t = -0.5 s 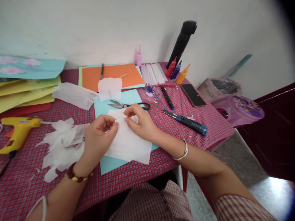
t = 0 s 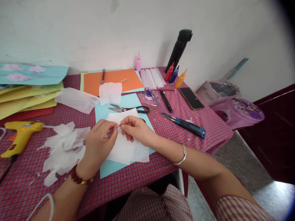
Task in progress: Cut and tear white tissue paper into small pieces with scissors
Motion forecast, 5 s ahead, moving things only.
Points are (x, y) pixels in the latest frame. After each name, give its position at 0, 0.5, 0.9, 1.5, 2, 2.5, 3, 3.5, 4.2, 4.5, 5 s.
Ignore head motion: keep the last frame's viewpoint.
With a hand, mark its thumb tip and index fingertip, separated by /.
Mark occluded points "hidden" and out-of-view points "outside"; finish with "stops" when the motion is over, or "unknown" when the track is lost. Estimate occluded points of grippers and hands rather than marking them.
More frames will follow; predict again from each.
thin white tissue sheet: (129, 146) (131, 148) (132, 148) (133, 148) (133, 148) stops
left hand: (114, 127)/(117, 129) (117, 129)/(120, 132) (118, 130)/(121, 132) (118, 131)/(118, 134) (119, 132)/(120, 135) (120, 133)/(120, 136) (120, 133)/(121, 135) (120, 132)/(121, 136) (120, 132)/(121, 135) (119, 132)/(118, 136) (120, 133)/(120, 138)
right hand: (120, 127)/(121, 126) (121, 126)/(124, 127) (121, 128)/(124, 127) (123, 133)/(125, 131) stops

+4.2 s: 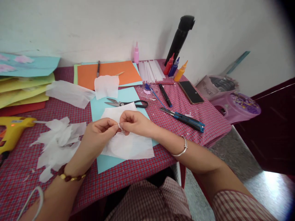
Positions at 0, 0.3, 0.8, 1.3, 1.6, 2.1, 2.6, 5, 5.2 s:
thin white tissue sheet: (131, 144) (132, 144) (132, 145) (132, 142) (117, 127) (113, 104) (116, 120) (149, 86) (137, 87)
left hand: (118, 127)/(118, 130) (116, 127)/(116, 131) (117, 128)/(117, 133) (116, 126)/(114, 128) (103, 120)/(99, 121) (77, 112)/(76, 114) (121, 126)/(120, 119) unknown
right hand: (120, 126)/(122, 125) (120, 125)/(122, 126) (122, 127)/(123, 127) (122, 122)/(124, 121) (132, 110)/(133, 110) (140, 97)/(143, 99) (128, 107)/(133, 109) (156, 84)/(156, 84) (148, 89)/(148, 88)

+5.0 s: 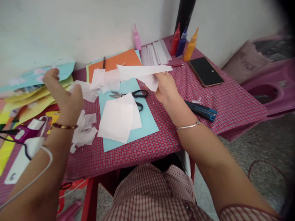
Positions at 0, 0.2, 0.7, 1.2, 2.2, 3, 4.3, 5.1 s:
folded white tissue sheet: (85, 91) (85, 91) (85, 91) (85, 91) (85, 91) (85, 91) (85, 91) (37, 73)
thin white tissue sheet: (143, 74) (133, 76) (109, 62) (112, 70) stops
square white tissue sheet: (116, 121) (116, 121) (116, 121) (116, 121) (117, 88) (125, 109) hidden (87, 67)
right hand: (151, 69)/(150, 70) (143, 76)/(143, 76) (110, 60)/(111, 63) (113, 75)/(111, 76) (126, 89)/(126, 89) (124, 98)/(129, 100) unknown

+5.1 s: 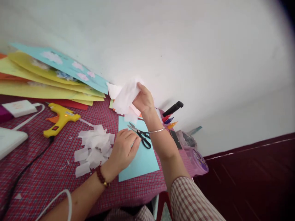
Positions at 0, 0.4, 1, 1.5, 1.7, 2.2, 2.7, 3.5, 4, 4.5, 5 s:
folded white tissue sheet: (127, 97) (144, 112) (150, 161) (147, 163) (147, 157) (147, 155) (145, 158) (138, 161) (140, 159) (139, 157) (138, 158)
left hand: (139, 138)/(139, 143) (135, 137)/(136, 132) (139, 153)/(138, 147) (138, 160)/(138, 159) (138, 148)/(133, 154) (149, 175)/(152, 169) (146, 172)/(148, 164) (138, 173)/(139, 175) (129, 161)/(126, 154) (131, 154)/(126, 148) (128, 155)/(124, 152)
right hand: (136, 83)/(135, 84) (154, 101)/(152, 102) (167, 160)/(161, 149) (161, 175)/(156, 173) (160, 175)/(155, 173) (162, 170)/(157, 169) (144, 146)/(142, 147) (151, 170)/(150, 172) (153, 158)/(152, 163) (151, 156)/(153, 160) (150, 156)/(152, 159)

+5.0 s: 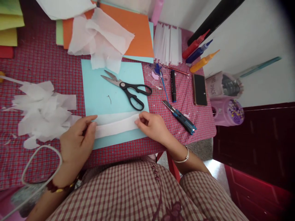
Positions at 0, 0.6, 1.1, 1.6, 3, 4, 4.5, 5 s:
folded white tissue sheet: (117, 124) (116, 143) (105, 118) (117, 119) (113, 112) (114, 116) (117, 112) (110, 113)
left hand: (94, 124)/(95, 118) (93, 144)/(92, 146) unknown
right hand: (136, 121)/(141, 124) (146, 136)/(146, 135) (124, 117)/(124, 113) (123, 101)/(126, 107) (130, 98)/(130, 105) (143, 106)/(138, 112) (143, 105)/(134, 109) (140, 101)/(136, 102)

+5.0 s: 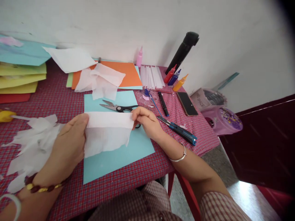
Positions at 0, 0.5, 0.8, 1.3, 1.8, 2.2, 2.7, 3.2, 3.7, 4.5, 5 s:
folded white tissue sheet: (108, 132) (103, 134) (108, 131) (113, 127) (114, 126) (114, 125) (115, 129) (114, 135) (114, 137) (110, 132) (114, 145)
right hand: (136, 118)/(132, 118) (127, 119)/(129, 121) (155, 119)/(146, 122) (125, 124)/(123, 112) (127, 117)/(127, 118) (126, 129)/(122, 118) (125, 119)/(129, 124) (134, 121)/(131, 123) (129, 128)/(126, 128) (134, 124)/(131, 127) (117, 148)/(118, 140)

